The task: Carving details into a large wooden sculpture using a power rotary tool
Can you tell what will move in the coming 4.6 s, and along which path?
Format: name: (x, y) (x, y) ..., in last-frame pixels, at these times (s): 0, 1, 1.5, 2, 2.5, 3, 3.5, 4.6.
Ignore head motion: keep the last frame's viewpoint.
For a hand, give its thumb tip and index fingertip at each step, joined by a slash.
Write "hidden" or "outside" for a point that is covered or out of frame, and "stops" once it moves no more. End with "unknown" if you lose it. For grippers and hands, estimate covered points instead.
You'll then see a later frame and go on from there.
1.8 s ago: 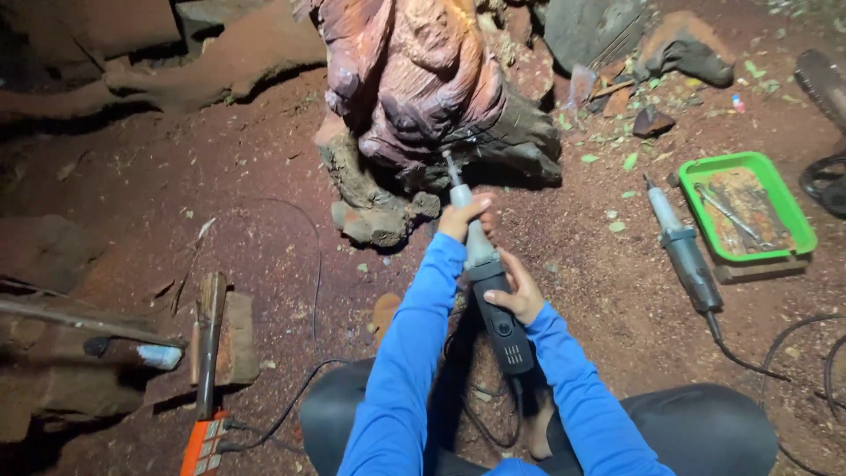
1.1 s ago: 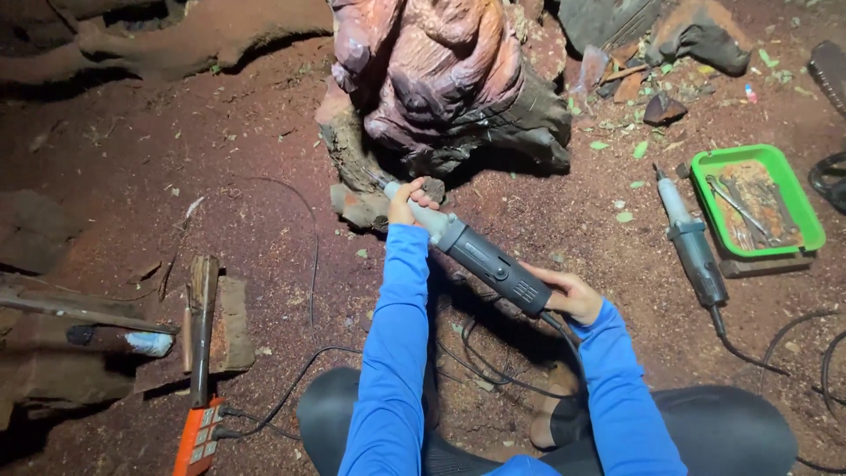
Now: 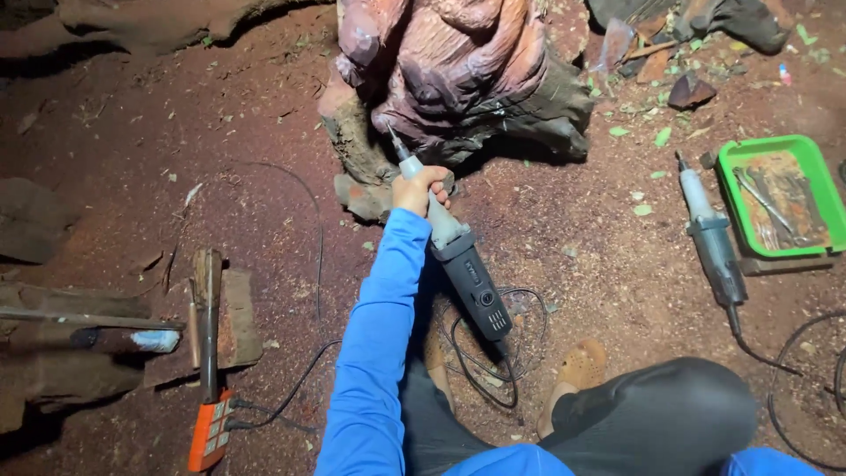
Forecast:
grey and black corded rotary tool: (460, 260) (491, 243) (507, 194) (506, 173) (509, 167) (523, 139) (540, 90) (542, 53)
left hand: (445, 172)/(444, 172) (473, 158)/(472, 155) (478, 99)/(470, 114) (467, 90)/(452, 106) (465, 91)/(455, 104) (462, 73)/(462, 81) (459, 50)/(464, 51) (452, 38)/(454, 48)
right hand: (563, 276)/(569, 240) (509, 293)/(510, 230) (535, 254)/(535, 184) (544, 226)/(534, 159) (552, 220)/(537, 155) (576, 196)/(555, 135) (613, 125)/(570, 61) (621, 39)/(582, 9)

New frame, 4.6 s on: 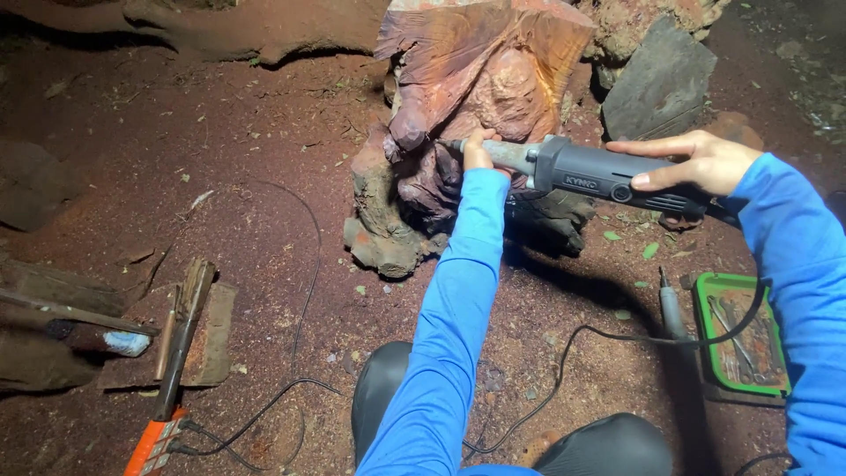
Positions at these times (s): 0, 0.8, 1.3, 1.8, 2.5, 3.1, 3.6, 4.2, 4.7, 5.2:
grey and black corded rotary tool: (568, 168) (577, 196) (571, 191) (571, 176) (578, 191) (573, 201) (552, 203) (547, 215) (540, 221) (542, 222)
left hand: (492, 130)/(491, 138) (506, 145)/(505, 148) (502, 143)/(500, 150) (493, 135)/(488, 143) (503, 144)/(499, 153) (506, 153)/(503, 148) (496, 149)/(492, 148) stops
right hand: (639, 183)/(610, 148) (647, 223)/(620, 187) (644, 216)/(615, 180) (644, 191)/(614, 157) (650, 215)/(622, 178) (646, 234)/(619, 194) (614, 237)/(598, 199) (600, 252)/(592, 217) (591, 256)/(586, 222) (592, 266)/(587, 227)

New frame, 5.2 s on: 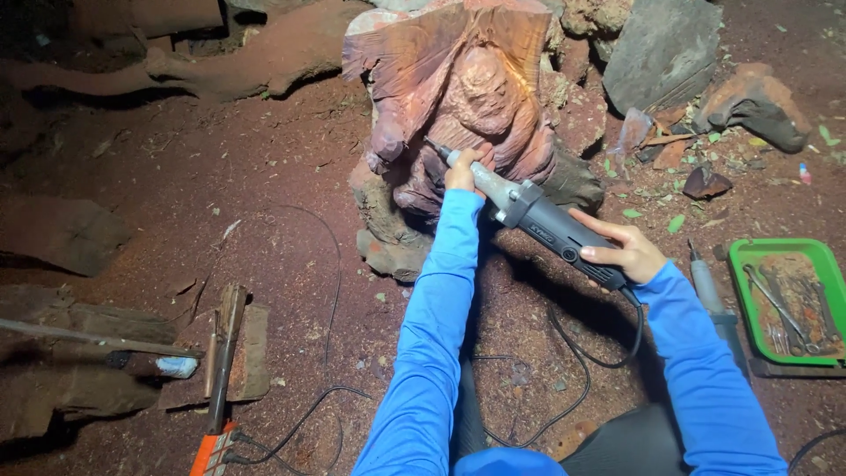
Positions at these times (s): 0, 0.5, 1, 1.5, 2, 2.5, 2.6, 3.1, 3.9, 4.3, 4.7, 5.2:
right hand: (583, 252)/(575, 213) (578, 261)/(573, 220) (574, 264)/(568, 220) (572, 254)/(567, 217) (570, 266)/(567, 227) (576, 264)/(573, 225) (575, 271)/(572, 230) (569, 268)/(566, 229) (583, 257)/(571, 217) (576, 263)/(570, 221) (567, 270)/(563, 226) (572, 264)/(567, 223)

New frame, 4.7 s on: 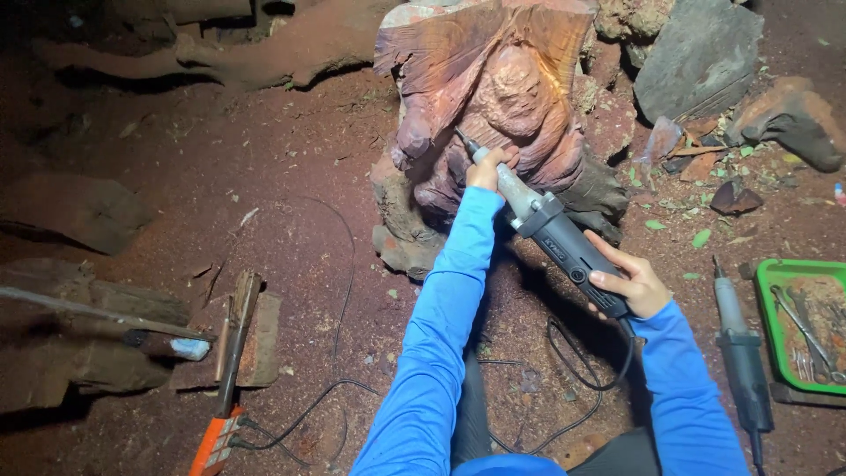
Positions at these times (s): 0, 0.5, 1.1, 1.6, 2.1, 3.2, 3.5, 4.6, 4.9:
grey and black corded rotary tool: (550, 226) (549, 223) (553, 226) (552, 229) (550, 233) (551, 232) (553, 235) (562, 213) (592, 168)
left hand: (514, 154)/(510, 152) (508, 158)/(510, 151) (521, 148)/(516, 151) (515, 157)/(513, 152) (512, 160)/(514, 151) (512, 162)/(514, 146) (511, 166)/(513, 147) (509, 155)/(515, 150) (516, 129)/(518, 133)
right hand: (589, 277)/(588, 232) (594, 272)/(592, 229) (589, 281)/(589, 237) (596, 281)/(596, 239) (591, 285)/(594, 243) (589, 289)/(592, 244) (589, 291)/(593, 246) (618, 259)/(605, 213) (676, 195)/(651, 152)

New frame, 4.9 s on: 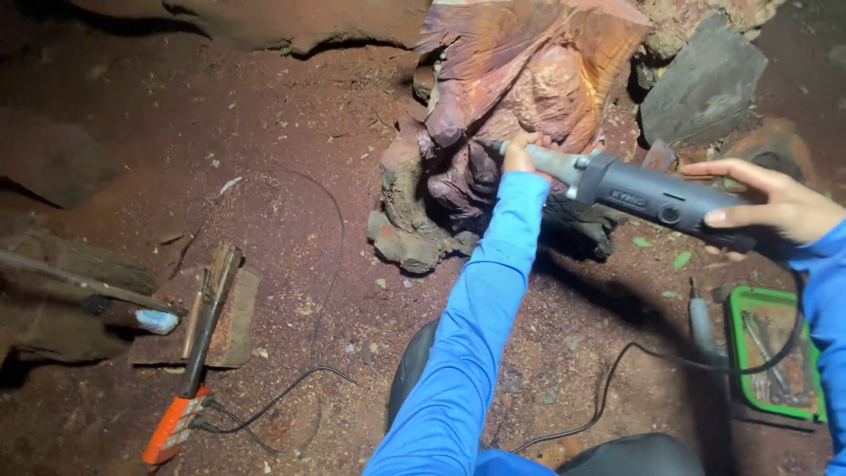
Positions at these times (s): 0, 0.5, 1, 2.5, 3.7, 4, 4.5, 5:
grey and black corded rotary tool: (612, 184) (613, 148) (616, 139) (586, 227) (576, 246) (571, 246) (563, 241) (572, 243)
left hand: (536, 135)/(536, 138) (534, 117)/(543, 116) (538, 113)/(539, 121) (542, 161)/(541, 162) (543, 168)/(538, 164) (544, 170)/(531, 172) (533, 167)/(522, 168) (544, 166)/(532, 168)
right hand: (703, 222)/(680, 177) (706, 140)/(690, 117) (709, 125)/(695, 109) (648, 274)/(644, 247) (630, 296)/(634, 270) (623, 301)/(624, 277) stops

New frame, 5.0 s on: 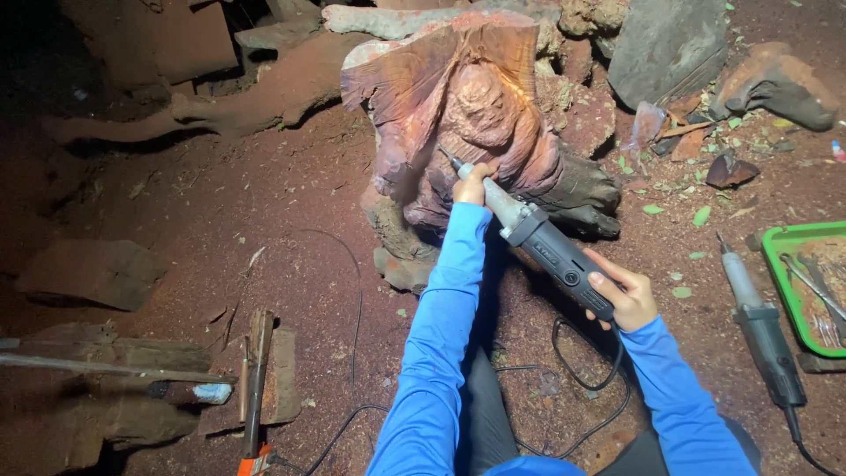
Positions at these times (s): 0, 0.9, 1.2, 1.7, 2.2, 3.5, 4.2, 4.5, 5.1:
grey and black corded rotary tool: (537, 234) (538, 232) (532, 234) (538, 234) (530, 239) (504, 340) (436, 289) stops
left hand: (493, 168)/(488, 172) (500, 165)/(482, 175) (500, 164)/(493, 172) (501, 163)/(483, 174) (489, 173)/(488, 170) (516, 260)/(511, 264) (452, 208)/(449, 207) (449, 210)/(446, 210) (447, 211)/(446, 212)
right hand: (591, 276)/(588, 252) (589, 272)/(585, 247) (583, 274)/(581, 248) (589, 279)/(586, 253) (583, 278)/(582, 251) (495, 385)/(491, 384) (421, 328)/(418, 334) (418, 325)/(414, 332) (415, 324)/(411, 331)

